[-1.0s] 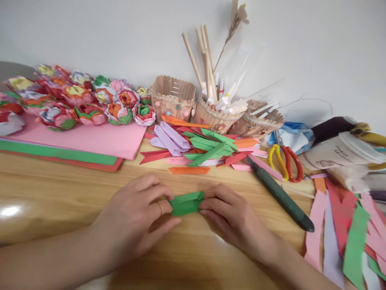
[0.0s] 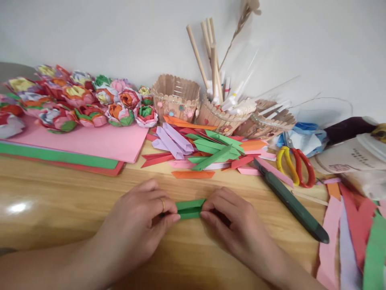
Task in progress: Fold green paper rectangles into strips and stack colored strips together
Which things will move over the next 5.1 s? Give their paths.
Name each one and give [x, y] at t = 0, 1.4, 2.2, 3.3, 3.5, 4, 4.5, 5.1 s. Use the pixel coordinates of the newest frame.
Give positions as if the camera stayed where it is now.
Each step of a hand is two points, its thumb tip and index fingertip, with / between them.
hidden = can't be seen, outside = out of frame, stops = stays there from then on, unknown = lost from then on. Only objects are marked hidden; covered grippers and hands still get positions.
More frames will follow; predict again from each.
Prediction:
green folded paper: [190, 209] [190, 202] [190, 202] [194, 203] [195, 203] [194, 203] [190, 207] [190, 205]
left hand: [176, 208]/[174, 222] [175, 231]/[184, 212] [173, 231]/[182, 213] [180, 224]/[188, 214] [178, 224]/[187, 211] [176, 222]/[187, 211] [176, 226]/[185, 212] [180, 222]/[179, 220]
right hand: [205, 209]/[204, 219] [197, 243]/[184, 208] [190, 273]/[182, 207] [207, 200]/[207, 208] [208, 200]/[208, 209] [208, 199]/[208, 205] [189, 261]/[186, 200] [196, 220]/[189, 209]

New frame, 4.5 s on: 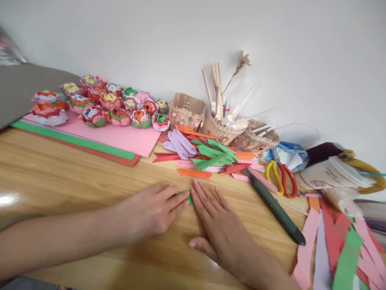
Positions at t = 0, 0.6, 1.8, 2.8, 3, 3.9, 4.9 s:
green folded paper: [190, 198] [191, 196] [189, 199] [183, 213] [185, 226] hidden hidden
pile of colored folded paper strips: [205, 153] [205, 153] [205, 153] [205, 153] [205, 153] [215, 158] [209, 175]
dark green pen-shaped cutter: [276, 208] [276, 208] [276, 208] [276, 208] [276, 208] [265, 191] hidden
left hand: [176, 213]/[185, 204] [181, 207]/[180, 208] [181, 196]/[181, 197] [184, 213]/[190, 208] [184, 224]/[176, 231] [202, 151]/[199, 149] [176, 199]/[203, 158]
right hand: [186, 241]/[188, 192] [195, 207]/[189, 200] [193, 196]/[192, 198] [193, 221]/[193, 227] [189, 232]/[192, 240] [263, 196]/[265, 187] [256, 201]/[258, 170]

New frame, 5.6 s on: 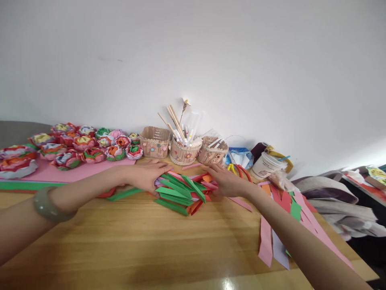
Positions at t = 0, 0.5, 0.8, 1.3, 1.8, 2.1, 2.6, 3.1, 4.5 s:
pile of colored folded paper strips: [183, 189] [183, 179] [190, 159] [183, 182] [179, 182] [182, 184] [180, 183] [181, 179] [177, 178]
left hand: [156, 194]/[174, 167] [161, 176]/[182, 159] [165, 167]/[184, 146] [171, 183]/[183, 150] [126, 208]/[138, 169] [155, 192]/[157, 168] [147, 209]/[160, 184] [147, 174]/[156, 180] [148, 160]/[158, 165]
right hand: [210, 192]/[200, 169] [201, 183]/[199, 177] [205, 168]/[204, 163] [207, 158]/[206, 153] [227, 196]/[225, 173] [199, 203]/[208, 178] [204, 210]/[200, 194] [198, 172]/[192, 170] [187, 167]/[184, 165]

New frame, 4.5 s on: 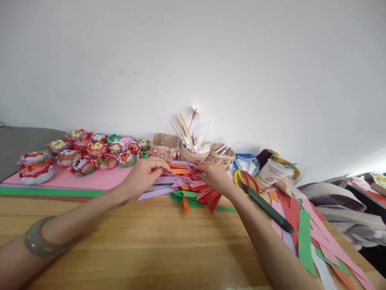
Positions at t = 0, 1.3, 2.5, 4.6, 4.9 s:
red folded paper strip: hidden [169, 166] [162, 163] [163, 165] [166, 168]
left hand: [162, 168]/[171, 172] [173, 175]/[176, 171] [168, 165]/[170, 160] [167, 168]/[168, 167] [168, 172]/[170, 168]
right hand: [197, 174]/[193, 171] [172, 166]/[169, 158] [190, 182]/[188, 184] unknown

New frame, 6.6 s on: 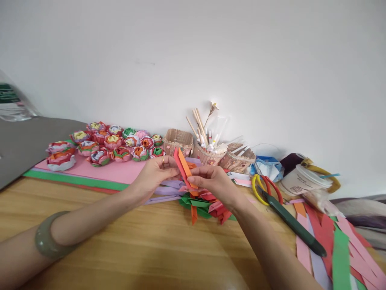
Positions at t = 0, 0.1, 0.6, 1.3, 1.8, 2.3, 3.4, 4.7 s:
orange folded paper strip: [186, 168] [185, 167] [184, 166] [177, 166] [179, 170] [178, 169] [183, 172] [179, 170]
pink folded paper strip: hidden hidden hidden [203, 173] [203, 173] [202, 175] [189, 175] [180, 168]
right hand: [185, 178]/[183, 181] [184, 180]/[182, 184] [184, 177]/[182, 186] [177, 182]/[174, 193] [214, 170]/[209, 173] [204, 174]/[202, 173] [186, 173]/[185, 170] [213, 170]/[208, 170]

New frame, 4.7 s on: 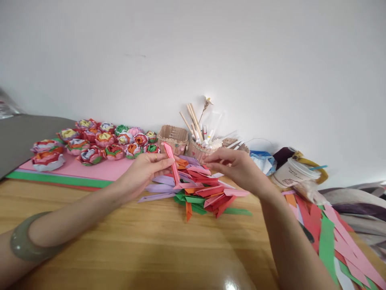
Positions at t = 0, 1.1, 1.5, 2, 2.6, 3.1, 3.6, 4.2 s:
red folded paper strip: [173, 166] [171, 165] [166, 157] [169, 164] [173, 170] [172, 168] [173, 170] [178, 176]
orange folded paper strip: [174, 166] [172, 165] [167, 157] [170, 163] [174, 170] [173, 168] [174, 169] [179, 176]
pink folded paper strip: [173, 163] [172, 164] [166, 155] [169, 162] [174, 169] [173, 167] [174, 168] [178, 176]
green folded paper strip: hidden hidden hidden [197, 166] [183, 165] [186, 157] [210, 157] [179, 163]
left hand: [179, 160]/[179, 164] [179, 160]/[178, 164] [174, 151]/[175, 153] [178, 160]/[179, 162] [182, 168]/[182, 170] [182, 164]/[183, 165] [183, 165]/[185, 167] [186, 173]/[188, 171]
right hand: [207, 164]/[202, 165] [197, 183]/[191, 186] [190, 194]/[193, 196] [197, 159]/[194, 168] [186, 171]/[181, 160] [193, 163]/[186, 159] [195, 156]/[196, 166] [183, 166]/[182, 165]

